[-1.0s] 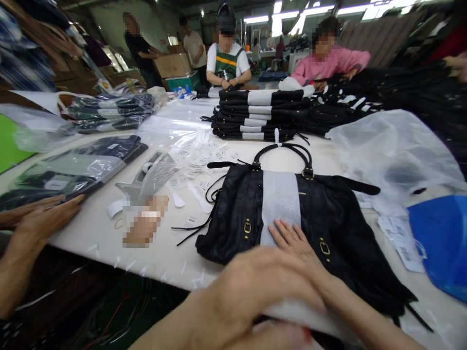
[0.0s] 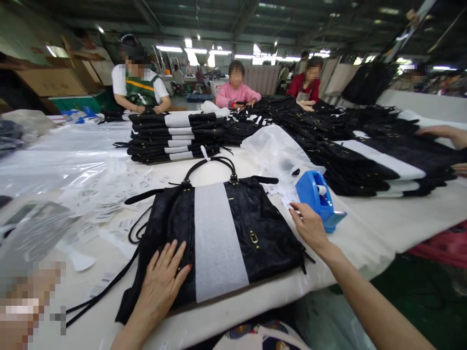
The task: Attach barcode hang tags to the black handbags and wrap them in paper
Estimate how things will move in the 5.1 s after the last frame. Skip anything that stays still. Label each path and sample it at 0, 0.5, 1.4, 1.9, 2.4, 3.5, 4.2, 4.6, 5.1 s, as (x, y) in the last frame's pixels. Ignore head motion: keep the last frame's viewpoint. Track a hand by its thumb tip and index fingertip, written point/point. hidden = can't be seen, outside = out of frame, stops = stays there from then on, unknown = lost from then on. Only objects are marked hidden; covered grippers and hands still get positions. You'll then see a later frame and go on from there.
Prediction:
left hand: (190, 266)/(190, 243) (193, 271)/(187, 248) (75, 318)/(62, 327) (81, 279)/(78, 288) (88, 282)/(90, 286) (119, 283)/(114, 267) (94, 259)/(76, 265) (73, 248)/(52, 260) (77, 249)/(57, 260)
right hand: (295, 211)/(290, 207) (220, 248)/(214, 230) (203, 275)/(197, 256) (203, 274)/(197, 252) (204, 274)/(197, 252) (203, 274)/(197, 253) (205, 273)/(198, 253) (204, 274)/(196, 257) (131, 262)/(130, 253)

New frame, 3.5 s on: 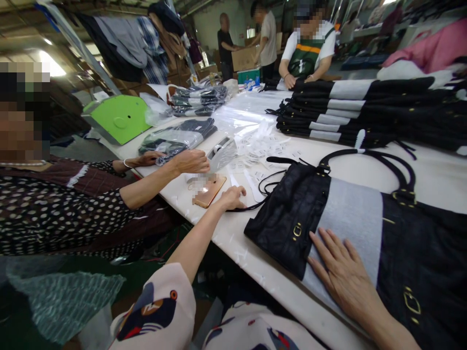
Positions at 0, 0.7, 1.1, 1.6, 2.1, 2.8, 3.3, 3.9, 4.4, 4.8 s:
white barcode hang tag: hidden hidden hidden (237, 177) (238, 185) (238, 187) (241, 192) (305, 211) (366, 230) (350, 231)
left hand: (245, 208)/(244, 195) (242, 183)/(235, 181) (239, 171)/(229, 171) (244, 173)/(234, 173) (239, 175)/(228, 176) (241, 175)/(229, 177) (225, 149)/(213, 152) (286, 182)/(281, 172) (315, 168)/(319, 167) (320, 168)/(322, 168)
right hand: (311, 260)/(309, 237) (313, 260)/(309, 236) (314, 261)/(307, 239) (274, 204)/(271, 197) (232, 195)/(238, 183) (237, 187)/(240, 187) (238, 183)/(243, 183) (350, 168)/(347, 170) (343, 173)/(344, 178) (333, 176)/(330, 181)

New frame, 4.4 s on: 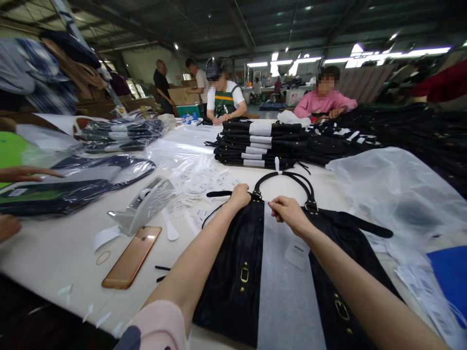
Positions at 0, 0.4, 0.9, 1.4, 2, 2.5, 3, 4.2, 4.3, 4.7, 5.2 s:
white barcode hang tag: (296, 255) (289, 256) (282, 243) (272, 231) (266, 228) (261, 230) (262, 233) (253, 209) (254, 211) (254, 210) (251, 215)
left hand: (250, 199)/(253, 197) (255, 197)/(257, 195) (253, 196)/(257, 193) (249, 190)/(250, 186) (250, 191)/(251, 186) (249, 190)/(251, 185) (249, 190)/(245, 179) (259, 200)/(260, 199) stops
right hand: (269, 203)/(271, 207) (265, 203)/(264, 208) (256, 199)/(257, 201) (259, 214)/(258, 205) (254, 201)/(261, 206) (258, 219)/(257, 212) (260, 218)/(258, 219) (260, 195)/(261, 196) (259, 194)/(260, 197) (257, 198)/(259, 199) (262, 197)/(263, 198)

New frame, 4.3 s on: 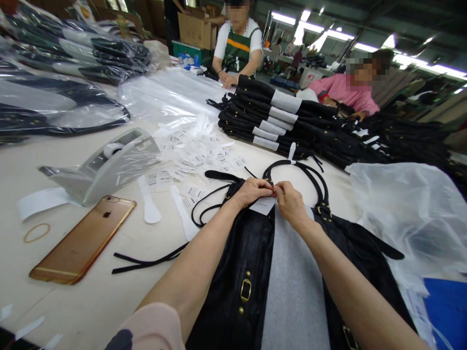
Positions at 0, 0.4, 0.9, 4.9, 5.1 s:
white barcode hang tag: (263, 205) (264, 204) (259, 210) (252, 207) (257, 208)
left hand: (275, 194)/(275, 192) (273, 194)/(271, 195) (273, 193)/(274, 193) (278, 191)/(275, 193) (263, 192)/(269, 184)

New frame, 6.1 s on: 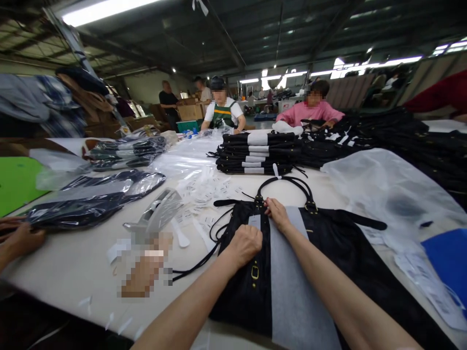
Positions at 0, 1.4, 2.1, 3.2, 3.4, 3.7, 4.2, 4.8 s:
black handbag with paper band: (293, 272) (294, 271) (293, 272) (294, 273) (291, 270) (291, 270) (291, 270) (302, 260)
left hand: (257, 236)/(256, 239) (238, 257)/(238, 249) (235, 279)/(235, 282) (225, 265)/(234, 252) (257, 248)/(256, 227) (252, 253)/(253, 237) (284, 229)/(292, 210) (351, 222)/(354, 230)
right hand: (269, 199)/(264, 203) (255, 224)/(253, 218) (255, 223)/(252, 218) (254, 224)/(252, 219) (255, 224)/(252, 219) (270, 216)/(266, 208) (372, 246)/(355, 237) (367, 247)/(352, 232)

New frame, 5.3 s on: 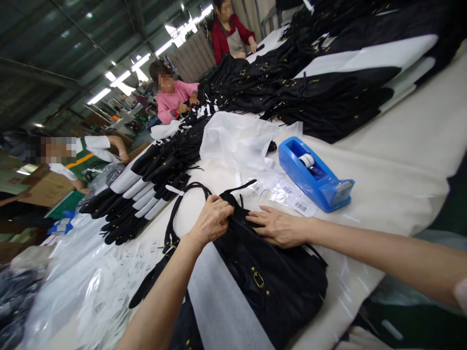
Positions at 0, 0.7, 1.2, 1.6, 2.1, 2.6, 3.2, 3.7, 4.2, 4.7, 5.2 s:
black handbag with paper band: (220, 288) (222, 289) (223, 281) (224, 289) (223, 300) (221, 304) stops
left hand: (221, 218)/(230, 219) (227, 216)/(234, 218) (252, 207)/(250, 208) (253, 207)/(252, 208) (255, 206)/(254, 207) (243, 257)/(230, 233) (242, 258)/(228, 234) (243, 257)/(225, 234) (237, 290)/(221, 265) (237, 283)/(223, 261) (237, 282)/(223, 261)
right hand: (262, 241)/(249, 234) (247, 224)/(247, 219) (278, 234)/(268, 218) (306, 233)/(301, 237) (273, 247)/(262, 227) (272, 248)/(262, 228) (233, 227)/(230, 211) (208, 234)/(205, 221) (213, 244)/(211, 226) (294, 198)/(288, 188) (285, 190)/(283, 185)

